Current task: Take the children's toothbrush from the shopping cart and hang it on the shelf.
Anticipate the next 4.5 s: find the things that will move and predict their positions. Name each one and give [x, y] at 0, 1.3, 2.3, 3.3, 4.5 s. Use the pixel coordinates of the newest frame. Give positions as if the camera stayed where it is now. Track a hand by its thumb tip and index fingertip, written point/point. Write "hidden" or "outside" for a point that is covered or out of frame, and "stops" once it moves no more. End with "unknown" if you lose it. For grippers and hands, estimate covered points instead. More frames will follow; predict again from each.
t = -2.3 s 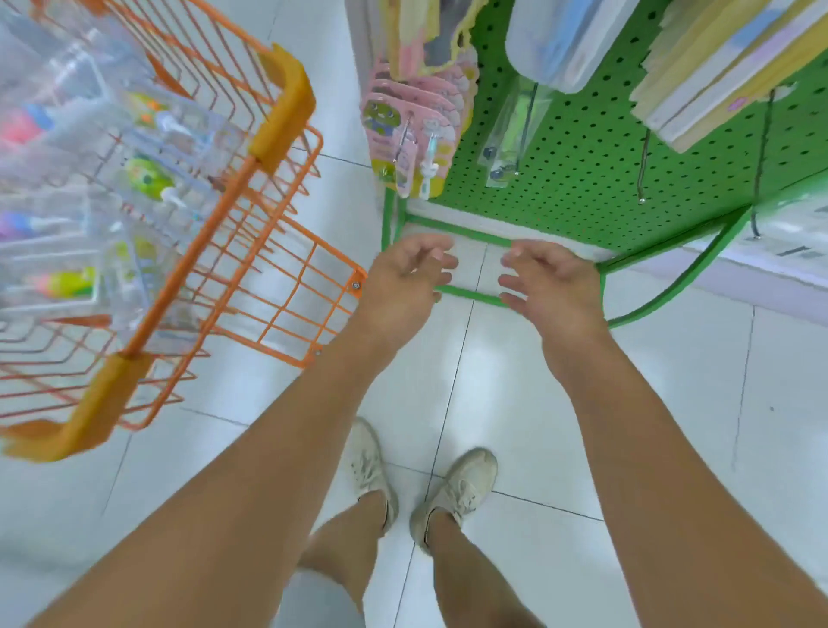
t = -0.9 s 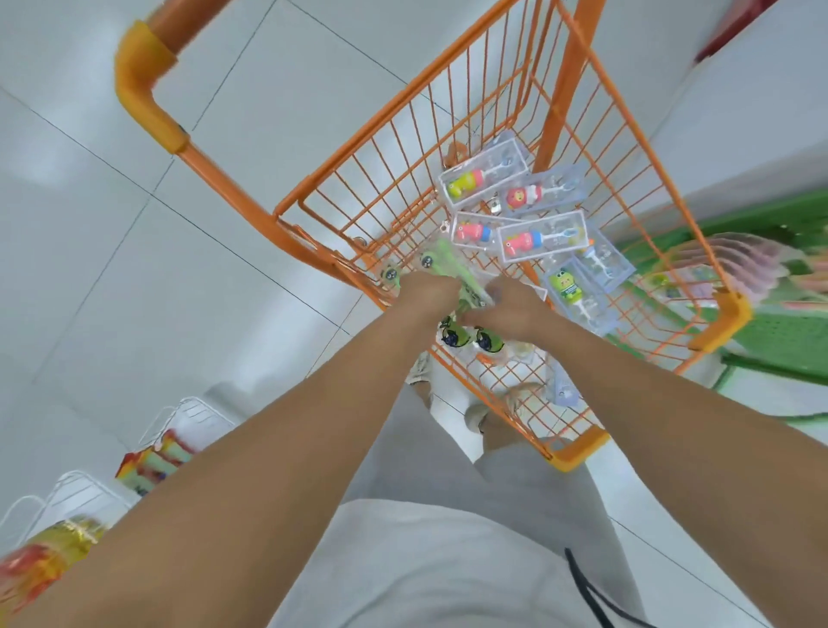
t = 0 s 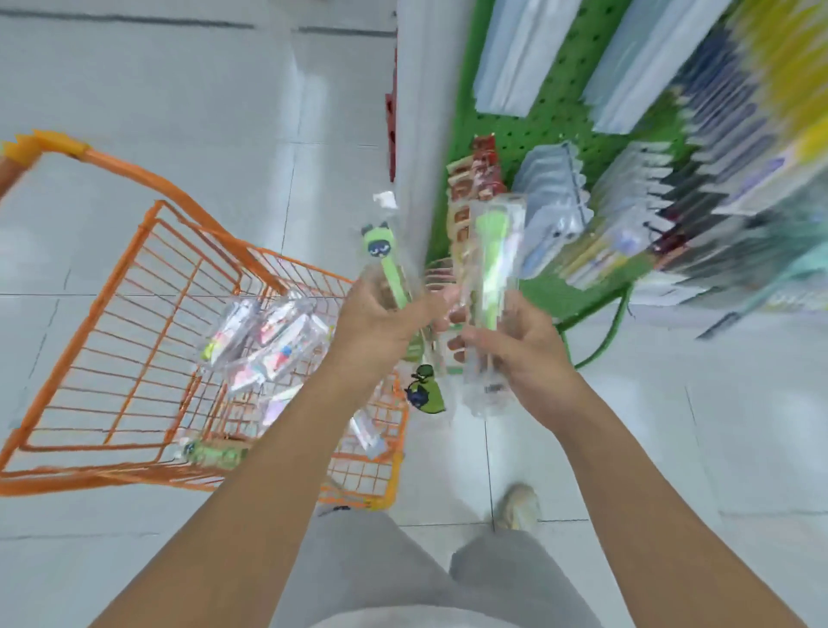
green toothbrush in long clear pack: [490, 300] [521, 382] [511, 364] [513, 355] [503, 294]
green toothbrush in long clear pack: [404, 317] [498, 389] [484, 370] [483, 371] [485, 349]
left hand: [455, 286]/[429, 283] [524, 370]/[507, 356] [510, 355]/[494, 338] [507, 359]/[493, 339] [508, 323]/[490, 313]
right hand: [458, 330]/[464, 309] [523, 331]/[517, 331] [512, 333]/[514, 322] [517, 325]/[517, 325] [517, 281]/[518, 281]

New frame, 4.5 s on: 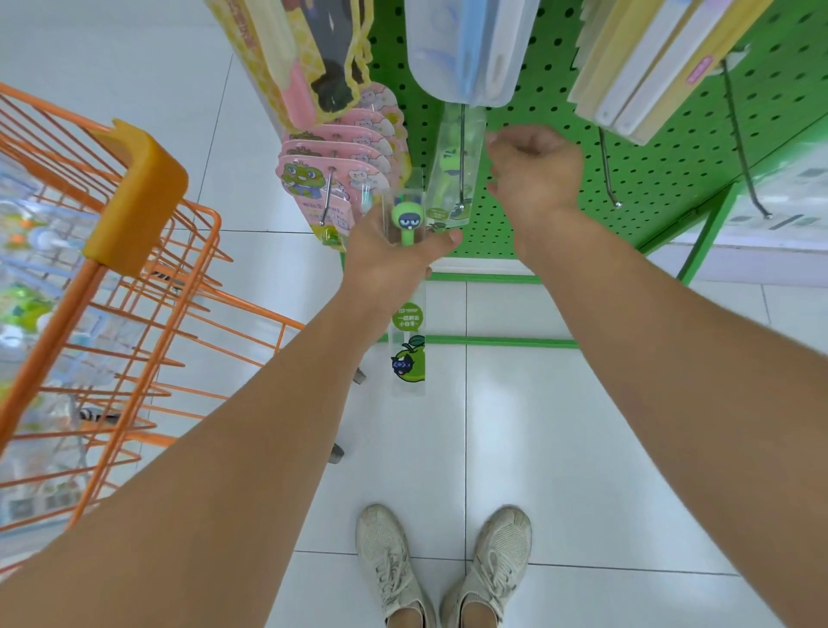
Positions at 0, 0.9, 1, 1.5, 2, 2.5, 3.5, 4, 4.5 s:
green toothbrush in long clear pack: [408, 291] [445, 305] [450, 302] [447, 232] [450, 193] stops
green toothbrush in long clear pack: hidden hidden hidden hidden outside outside outside [475, 411] [449, 333]
left hand: [459, 235]/[427, 215] [478, 282]/[458, 261] [466, 276]/[458, 260] [431, 216]/[430, 196] [357, 271]/[362, 253] unknown
right hand: [488, 141]/[489, 138] [469, 257]/[474, 231] [468, 255]/[474, 229] [460, 198]/[470, 173] [466, 283]/[469, 266] outside unknown

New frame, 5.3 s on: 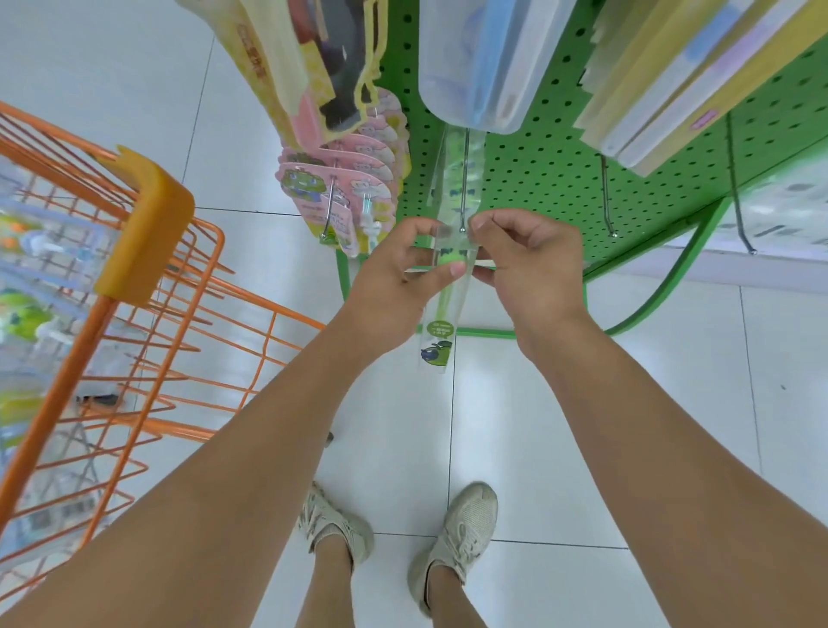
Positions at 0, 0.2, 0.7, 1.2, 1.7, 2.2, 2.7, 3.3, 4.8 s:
green toothbrush in long clear pack: [445, 298] [451, 254] [368, 219] hidden hidden hidden hidden hidden hidden
yellow duck toothbrush box: [45, 460] [45, 460] [45, 460] [45, 460] [8, 473] outside outside hidden [588, 432]
green frog toothbrush box: [39, 326] [39, 326] [39, 326] [39, 326] [39, 326] [26, 335] [12, 345] hidden [773, 458]
left hand: [460, 263]/[446, 239] [465, 236]/[440, 223] [316, 276]/[308, 257] outside outside outside outside unknown
right hand: [475, 222]/[468, 224] [479, 200]/[472, 202] [412, 239]/[405, 232] outside outside outside [1, 424]/[83, 324] unknown

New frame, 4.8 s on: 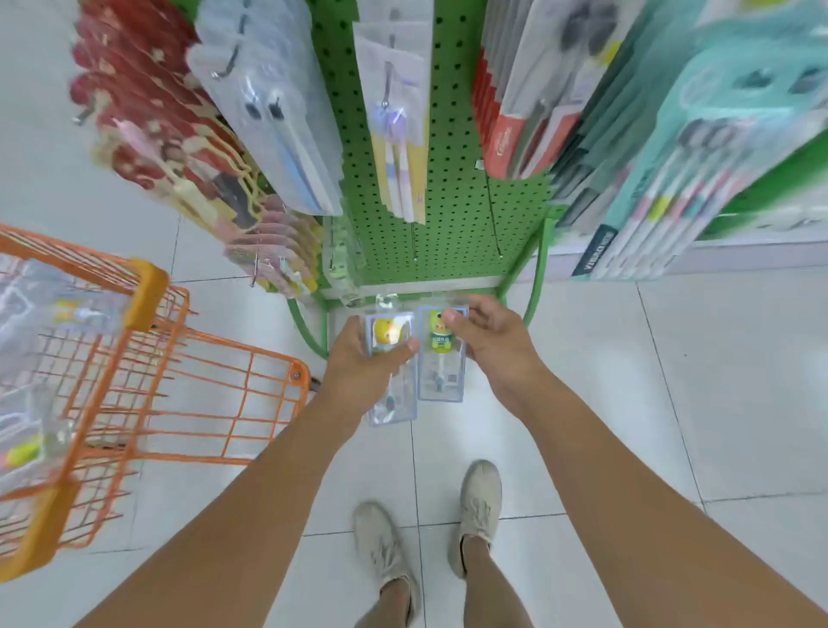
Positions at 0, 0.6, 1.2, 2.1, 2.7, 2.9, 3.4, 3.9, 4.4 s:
yellow duck toothbrush box: [391, 366] [390, 323] [400, 316] [420, 298] [417, 296] [418, 298] [405, 225] stops
green frog toothbrush box: [442, 352] [417, 301] [406, 240] [406, 240] [406, 240] [406, 240] hidden hidden hidden
yellow and orange animal toothbrush box: [84, 312] [84, 312] [84, 312] [84, 312] [84, 312] [84, 312] [84, 312] [84, 312] [59, 312]
left hand: [423, 340]/[393, 333] [404, 306]/[392, 292] [406, 287]/[406, 283] [410, 283]/[407, 266] [408, 273]/[404, 263] [409, 277]/[405, 267] [397, 255]/[386, 246] [75, 283]/[79, 277] outside
right hand: [441, 314]/[446, 306] [421, 281]/[419, 269] [428, 231]/[435, 239] [426, 288]/[429, 267] [421, 280]/[423, 266] [422, 283]/[424, 267] [412, 216]/[423, 205] [204, 349]/[195, 344] outside/[12, 296]

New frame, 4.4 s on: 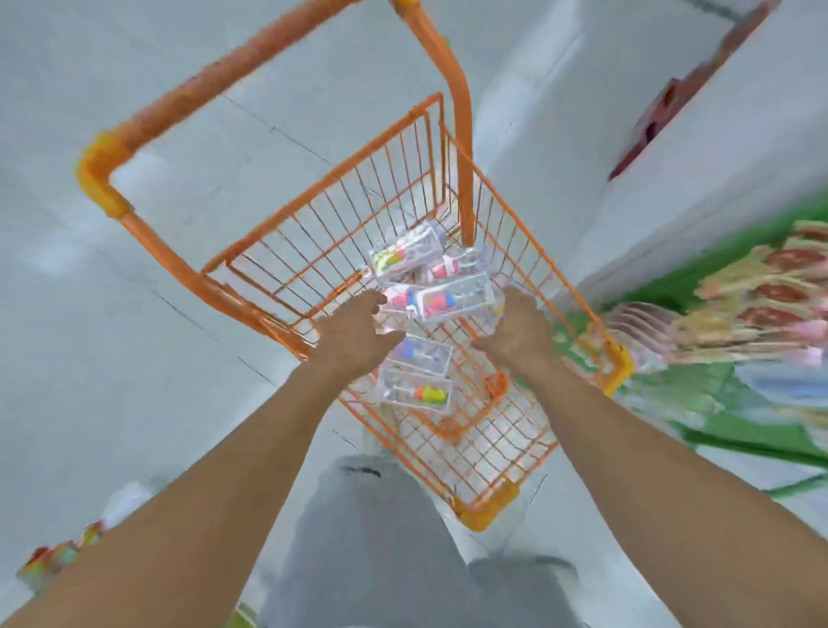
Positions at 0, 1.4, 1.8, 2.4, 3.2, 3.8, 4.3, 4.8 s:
yellow and orange animal toothbrush box: [494, 308] [732, 373] outside outside [774, 528] [748, 466] [765, 422] [765, 422]
pink dinosaur toothbrush box: [454, 299] [612, 260] outside hidden [816, 559] [775, 512] [813, 533] outside
left hand: [404, 332]/[386, 302] [614, 204]/[613, 202] outside unknown
right hand: [470, 344]/[503, 298] [715, 367]/[730, 339] outside outside [799, 519]/[812, 512] [773, 459]/[783, 452] [799, 496]/[779, 481] outside

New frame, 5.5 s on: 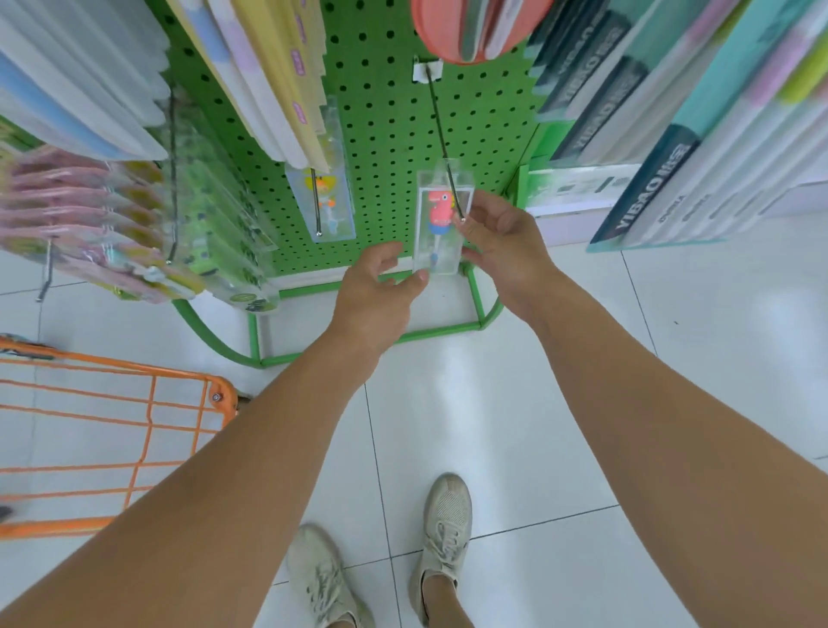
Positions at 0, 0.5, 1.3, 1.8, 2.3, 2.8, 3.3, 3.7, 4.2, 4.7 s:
pink dinosaur toothbrush box: [441, 224] [425, 137] stops
yellow dinosaur toothbrush box: outside outside outside outside outside hidden hidden hidden [392, 379] [407, 344]
purple dinosaur toothbrush box: outside outside outside outside hidden hidden hidden hidden [485, 363] [468, 300]
left hand: [423, 268]/[403, 241] [333, 343]/[332, 321] unknown
right hand: [451, 219]/[449, 203] [438, 316]/[442, 310] outside outside unknown

